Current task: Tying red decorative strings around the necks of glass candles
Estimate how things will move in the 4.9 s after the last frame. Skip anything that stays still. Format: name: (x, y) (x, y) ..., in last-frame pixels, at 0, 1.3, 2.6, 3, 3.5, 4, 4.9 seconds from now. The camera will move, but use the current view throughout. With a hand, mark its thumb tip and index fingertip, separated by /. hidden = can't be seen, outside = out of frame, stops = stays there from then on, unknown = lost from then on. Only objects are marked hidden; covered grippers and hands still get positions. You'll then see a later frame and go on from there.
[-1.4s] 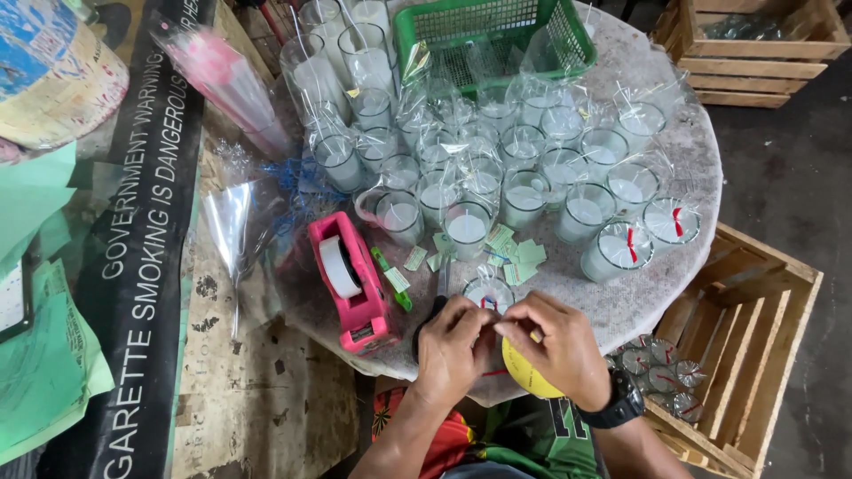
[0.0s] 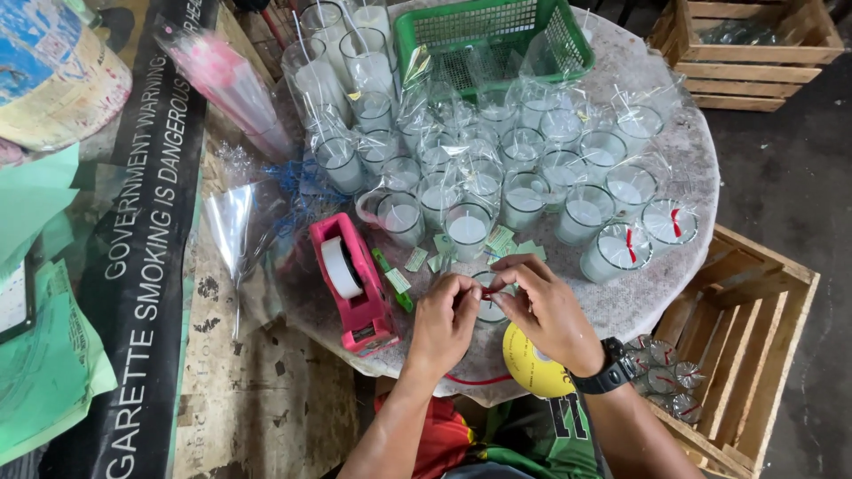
wrapped glass candle: (489, 301) (499, 285) (497, 293) stops
black-handled scissors: (438, 282) (438, 282) (438, 282) (444, 316) (474, 390) (503, 367) (438, 369)
red ribbon piece: (490, 289) (491, 304) (496, 313) (502, 297) (512, 297) stops
left hand: (473, 292)/(475, 296) (480, 316)/(470, 317) (492, 372)/(485, 367) (451, 345)/(435, 308) (478, 451)/(492, 420) (507, 414)/(497, 395) (413, 410)/(422, 345)
right hand: (499, 289)/(497, 291) (498, 298)/(485, 277) (486, 282)/(485, 268) (492, 321)/(527, 256) (532, 313)/(532, 307) (534, 313)/(535, 315) (486, 298)/(482, 273)

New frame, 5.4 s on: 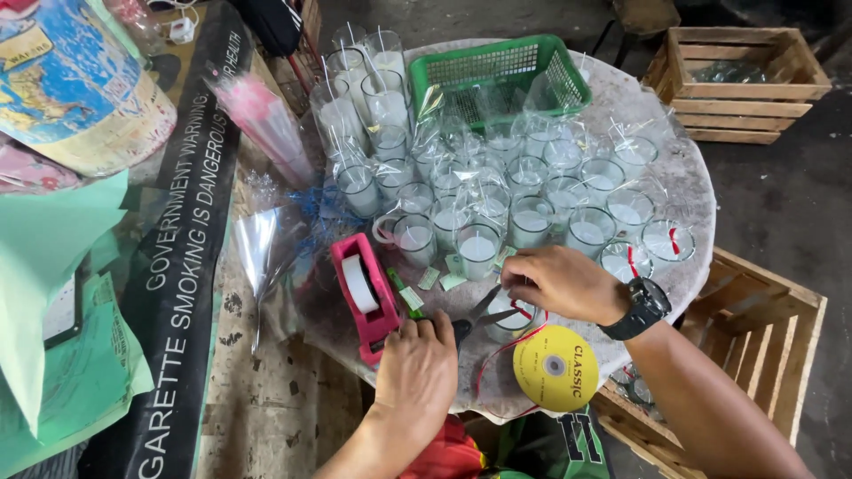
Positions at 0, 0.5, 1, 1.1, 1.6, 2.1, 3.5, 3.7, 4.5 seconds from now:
wrapped glass candle: (511, 315) (511, 315) (511, 315) (511, 315) (520, 320) (729, 172) (682, 210) stops
wrapped glass candle: (632, 156) (632, 156) (632, 156) (632, 156) (632, 156) (632, 156) (691, 120) (657, 153) (494, 312)
black-handled scissors: (471, 322) (479, 301) (471, 305) (458, 304) (442, 363) (457, 377) (445, 339) (432, 335) (436, 348)
red ribbon piece: (520, 310) (520, 310) (520, 310) (525, 311) (545, 318) (761, 165) (693, 207) stops
left hand: (439, 346)/(433, 315) (453, 318)/(449, 288) (442, 329)/(441, 303) (435, 330)/(436, 300) (456, 384)/(452, 346) (459, 372)/(453, 369) (432, 373)/(430, 343) (435, 369)/(436, 340) (276, 215)/(280, 209)
right hand: (507, 296)/(512, 288) (511, 291)/(511, 281) (526, 277)/(529, 275) (539, 311)/(533, 299) (520, 337)/(521, 283) (716, 196)/(754, 154) (694, 122)/(717, 95) unknown

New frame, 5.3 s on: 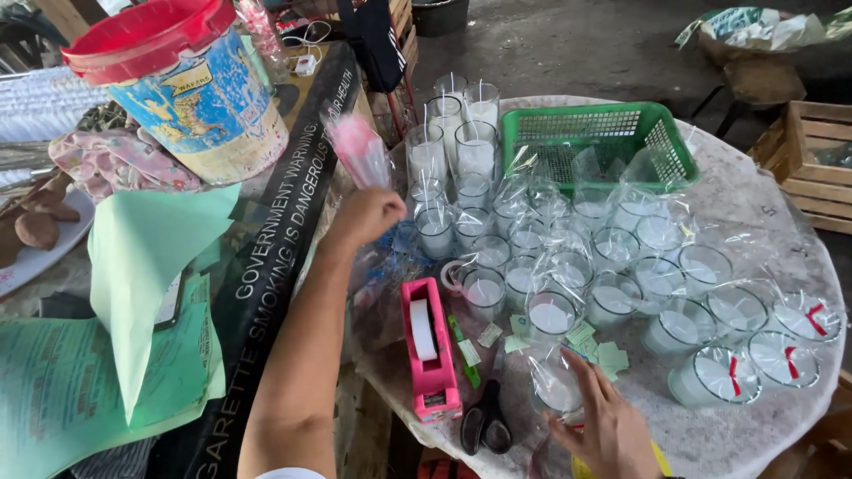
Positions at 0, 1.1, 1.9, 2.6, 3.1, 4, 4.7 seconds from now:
blue string: hidden hidden (448, 159) (467, 372) hidden hidden (534, 470)
left hand: (400, 216)/(399, 219) (384, 186)/(388, 197) (434, 189)/(430, 214) (463, 356)/(467, 349) (535, 379)/(541, 380) (533, 386)/(534, 347) (534, 415)/(524, 385)
right hand: (544, 413)/(564, 354) (544, 411)/(565, 356) (572, 420)/(579, 351) (686, 364)/(664, 350) (603, 374)/(600, 356) (613, 409)/(650, 372) (595, 426)/(608, 383)

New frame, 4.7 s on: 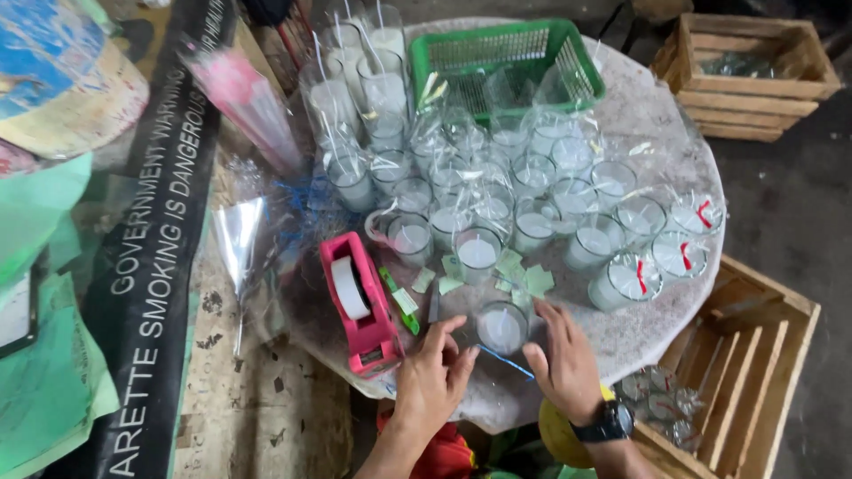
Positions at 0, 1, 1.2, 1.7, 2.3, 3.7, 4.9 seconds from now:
wrapped glass candle: (502, 329) (502, 329) (502, 329) (505, 327) (506, 334) (511, 348) (511, 346)
yellow spool of red ribbon: (572, 428) (556, 307) stops
left hand: (473, 348)/(461, 321) (482, 368)/(470, 348) (482, 347)/(465, 294) (496, 345)/(485, 295) (491, 315)/(494, 317) (508, 340)/(496, 336) (495, 345)/(488, 332)
right hand: (530, 345)/(539, 303) (542, 350)/(555, 299) (499, 356)/(526, 281) (505, 340)/(516, 266) (501, 323)/(510, 310) (524, 335)/(521, 332) (524, 339)/(516, 331)

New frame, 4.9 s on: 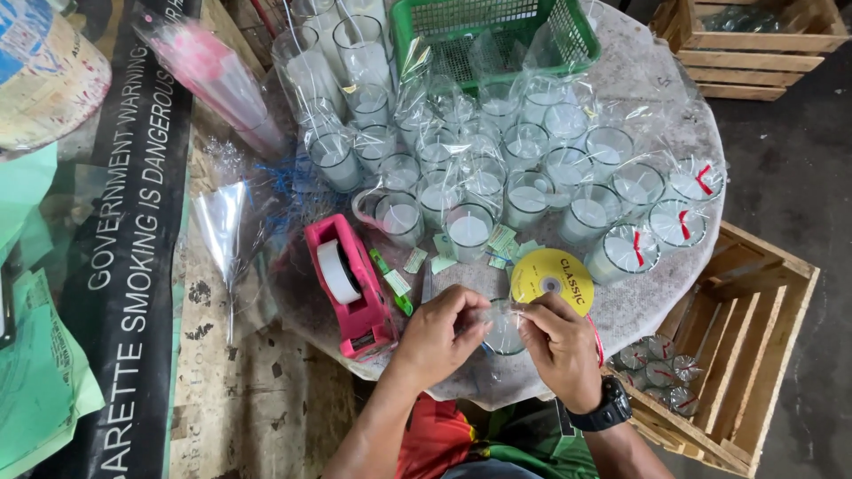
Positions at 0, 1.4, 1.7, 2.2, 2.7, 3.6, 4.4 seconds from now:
wrapped glass candle: (505, 327) (500, 331) (503, 319) (509, 369) (520, 365) (519, 404) (515, 276)
blue string: (473, 391) (473, 391) (473, 391) hidden hidden (523, 317) (550, 297)
left hand: (489, 325)/(482, 312) (493, 317)/(488, 315) (479, 314)/(483, 306) (499, 291)/(489, 265) (517, 328)/(501, 311) (507, 299)/(514, 302) (532, 335)/(532, 342)
right hand: (520, 317)/(512, 310) (503, 328)/(506, 315) (514, 309)/(508, 311) (517, 364)/(504, 356) (529, 351)/(511, 344) (564, 341)/(550, 364) (573, 276)/(553, 268)

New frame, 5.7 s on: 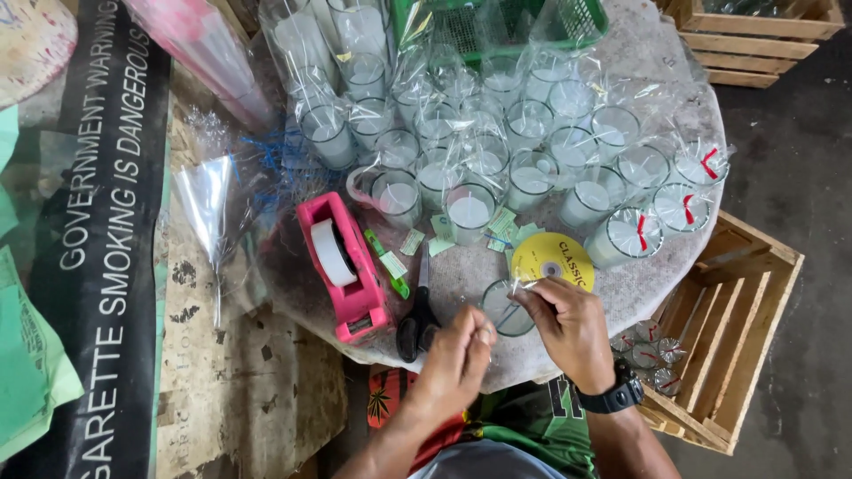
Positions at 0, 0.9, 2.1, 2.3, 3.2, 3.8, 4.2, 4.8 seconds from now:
blue string: (505, 318) (485, 316) (484, 306) (507, 278) (515, 291) (514, 265) (514, 293) (530, 318)
left hand: (486, 329)/(487, 341) (474, 324)/(472, 341) (476, 309)/(491, 321) (449, 283)/(441, 239) (512, 309)/(506, 310) (513, 288)/(506, 287) (507, 294)/(500, 302) (490, 291)/(468, 287)
right hand: (515, 295)/(518, 300) (495, 315)/(500, 304) (503, 307)/(498, 299) (511, 293)/(507, 298) (523, 298)/(508, 290) (526, 297)/(518, 293) (526, 299)/(521, 295) (568, 353)/(573, 358)

